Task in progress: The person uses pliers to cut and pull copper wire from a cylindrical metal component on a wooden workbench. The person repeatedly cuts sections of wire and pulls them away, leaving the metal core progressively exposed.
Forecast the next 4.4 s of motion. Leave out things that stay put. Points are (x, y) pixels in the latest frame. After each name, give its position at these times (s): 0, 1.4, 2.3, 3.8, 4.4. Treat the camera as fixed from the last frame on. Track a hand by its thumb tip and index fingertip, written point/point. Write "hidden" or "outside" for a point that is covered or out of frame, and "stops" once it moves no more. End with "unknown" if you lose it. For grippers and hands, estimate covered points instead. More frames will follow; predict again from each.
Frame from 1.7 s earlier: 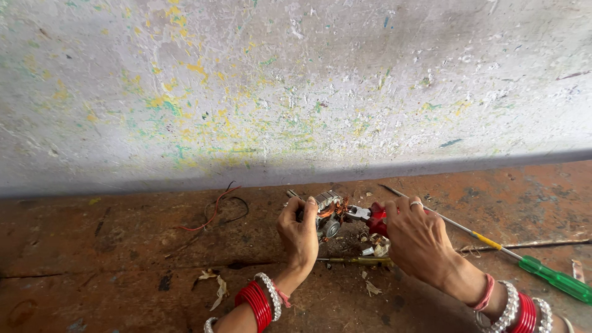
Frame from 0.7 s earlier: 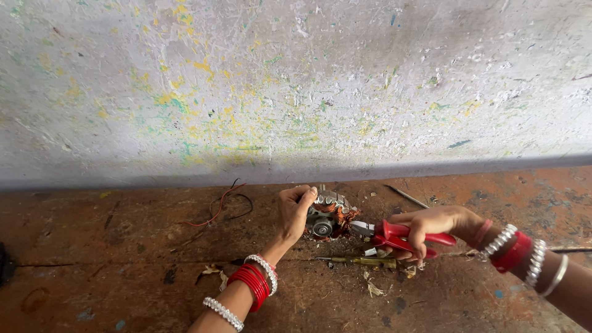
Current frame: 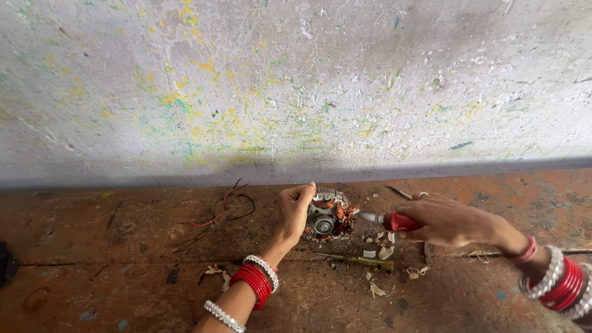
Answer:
red-handled pliers: (396, 221) (382, 220) (384, 223) (382, 217) (388, 222)
left hand: (311, 185)/(307, 208) (311, 190)/(311, 210) (317, 190)/(314, 208) (313, 191)/(311, 213) (323, 197)/(315, 213)
right hand: (400, 236)/(409, 236) (398, 227)/(405, 217) (402, 224)/(388, 220) (397, 222)/(401, 209) (402, 221)/(404, 224)

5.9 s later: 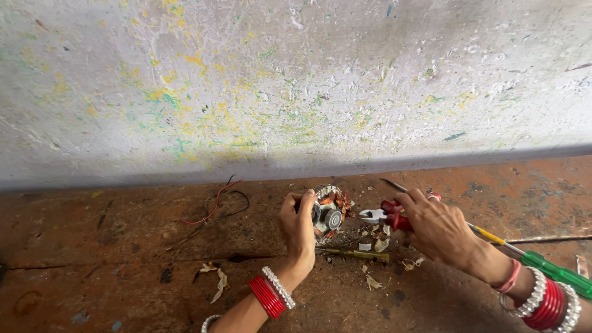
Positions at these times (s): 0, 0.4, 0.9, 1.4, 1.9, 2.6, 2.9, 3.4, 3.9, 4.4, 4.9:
red-handled pliers: (392, 216) (379, 210) (370, 210) (364, 213) (381, 219) (382, 219) (404, 201) stops
left hand: (311, 196)/(311, 208) (313, 196)/(310, 209) (312, 196)/(308, 210) (322, 198)/(309, 209) (327, 200)/(313, 204) (324, 189)/(314, 202) stops
right hand: (413, 225)/(400, 193) (403, 222)/(391, 198) (392, 225)/(392, 202) (388, 219)/(392, 214) (388, 206)/(373, 205) (383, 233)/(384, 206) (376, 237)/(370, 204) (351, 214)/(351, 200) (353, 209)/(353, 202) (369, 225)/(365, 226) (348, 212)/(352, 204)

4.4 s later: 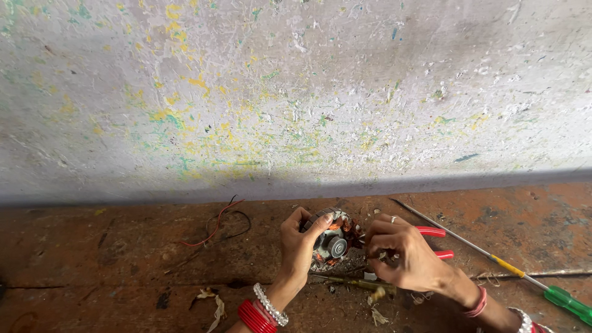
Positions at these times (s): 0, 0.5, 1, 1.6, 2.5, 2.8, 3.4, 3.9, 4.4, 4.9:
red-handled pliers: (429, 241) (429, 241) (429, 241) (429, 241) (429, 241) (396, 250) (406, 245) (391, 244) (387, 248) (393, 252)
right hand: (375, 256)/(371, 258) (353, 242)/(357, 233) (392, 230)/(390, 227) (368, 234)/(368, 231) (394, 258)/(386, 226) (424, 269)/(403, 226) (417, 254)/(406, 228) (397, 256)/(396, 232) (417, 260)/(408, 249) (414, 252)/(402, 255)

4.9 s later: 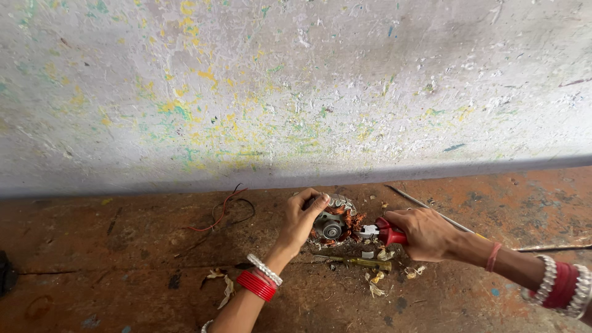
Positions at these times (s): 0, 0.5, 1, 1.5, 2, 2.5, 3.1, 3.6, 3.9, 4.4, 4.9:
red-handled pliers: (388, 231) (388, 238) (390, 233) (382, 233) (386, 231) (384, 249) stops
left hand: (325, 199)/(322, 212) (331, 211)/(327, 215) (323, 199)/(319, 212) (324, 199)/(319, 213) (326, 201)/(320, 214) (327, 201)/(325, 215) (327, 199)/(324, 214) (327, 199)/(323, 217) (322, 196)/(321, 216) (328, 201)/(326, 216) (326, 198)/(324, 215)
right hand: (407, 231)/(395, 235) (403, 236)/(390, 232) (398, 232)/(389, 213) (396, 230)/(392, 222) (405, 229)/(399, 232) (382, 237)/(389, 225) (386, 244)/(384, 220) (376, 237)/(355, 223) (365, 230)/(356, 216) (357, 230)/(361, 218) (352, 245)/(356, 208)

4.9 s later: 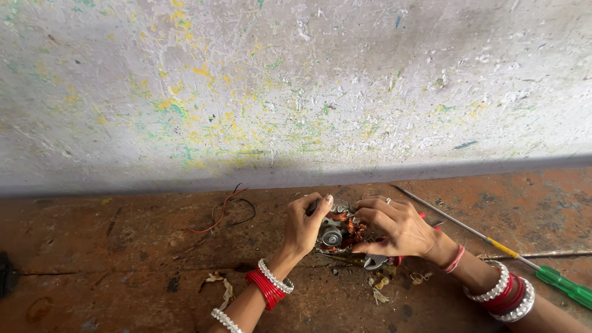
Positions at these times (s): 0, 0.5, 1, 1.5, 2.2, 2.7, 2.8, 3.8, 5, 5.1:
motor stator with copper windings: (337, 229) (337, 227) (326, 225) (334, 227) (337, 226) (335, 225) (335, 224) (336, 223) (316, 226) (315, 226)
left hand: (328, 201)/(326, 218) (327, 199)/(324, 217) (308, 195)/(305, 210) (334, 211)/(333, 207) (339, 210)/(336, 206) (335, 204)/(333, 204) (335, 205)/(333, 205) (334, 204)/(333, 204) (300, 195)/(303, 207) (300, 195)/(303, 205)
right hand: (355, 250)/(359, 211) (370, 252)/(373, 235) (374, 248)/(379, 236) (348, 237)/(363, 216) (356, 243)/(372, 237) (348, 232)/(348, 220) (348, 231)/(349, 218) (356, 241)/(362, 235) (359, 243)/(352, 215) (359, 244)/(352, 214)

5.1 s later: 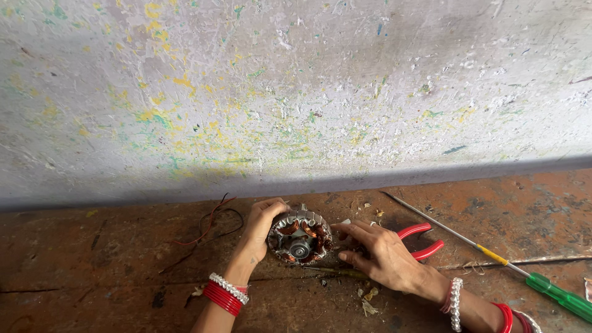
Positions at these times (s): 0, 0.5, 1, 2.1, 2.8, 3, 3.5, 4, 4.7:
motor stator with copper windings: (300, 238) (294, 240) (302, 275) (306, 231) (301, 228) (304, 229) (307, 229) (310, 236) (312, 232)
red-handled pliers: (414, 242) (414, 242) (414, 242) (398, 249) (359, 232) (354, 229) (354, 244) (361, 223) (363, 219)
left hand: (284, 207)/(287, 217) (281, 210)/(289, 209) (316, 250)/(320, 235) (301, 220)/(299, 205) (298, 212)/(294, 202) (308, 218)/(294, 200) (305, 218)/(302, 199) (310, 223)/(315, 209) (316, 225)/(301, 203)
right hand: (343, 258)/(336, 226) (344, 259)/(330, 232) (344, 261)/(334, 239) (412, 255)/(398, 246) (378, 229)/(368, 209) (381, 228)/(365, 199) (367, 236)/(358, 218) (385, 230)/(365, 199) (391, 225)/(372, 188)

